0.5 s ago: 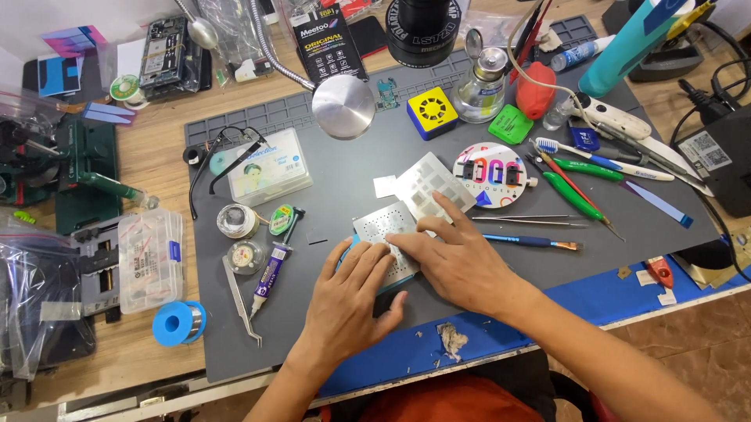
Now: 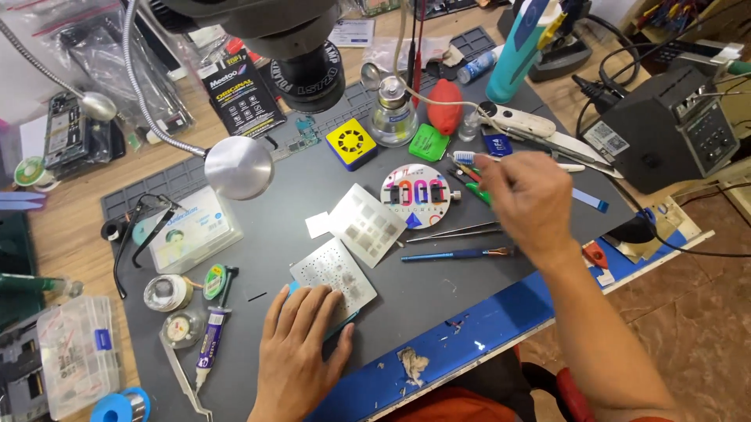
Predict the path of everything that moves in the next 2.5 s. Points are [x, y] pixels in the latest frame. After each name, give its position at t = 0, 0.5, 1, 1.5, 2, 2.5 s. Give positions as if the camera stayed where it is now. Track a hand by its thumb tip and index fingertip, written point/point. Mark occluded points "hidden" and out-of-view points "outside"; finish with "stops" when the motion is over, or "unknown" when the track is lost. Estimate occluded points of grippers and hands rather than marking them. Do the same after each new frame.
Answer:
white handheld magnifier: [521, 122] [535, 104] [573, 160] [400, 263] [399, 258] [443, 233]
left hand: [350, 324]/[338, 296] [361, 298]/[351, 270] [380, 286]/[372, 258] [375, 288]/[366, 271] [355, 277]/[358, 271] [370, 266]/[364, 265]
right hand: [476, 162]/[487, 191] [533, 118]/[538, 87] [577, 172]/[567, 148] [400, 281]/[397, 248] [400, 272]/[396, 244] [435, 247]/[445, 215]

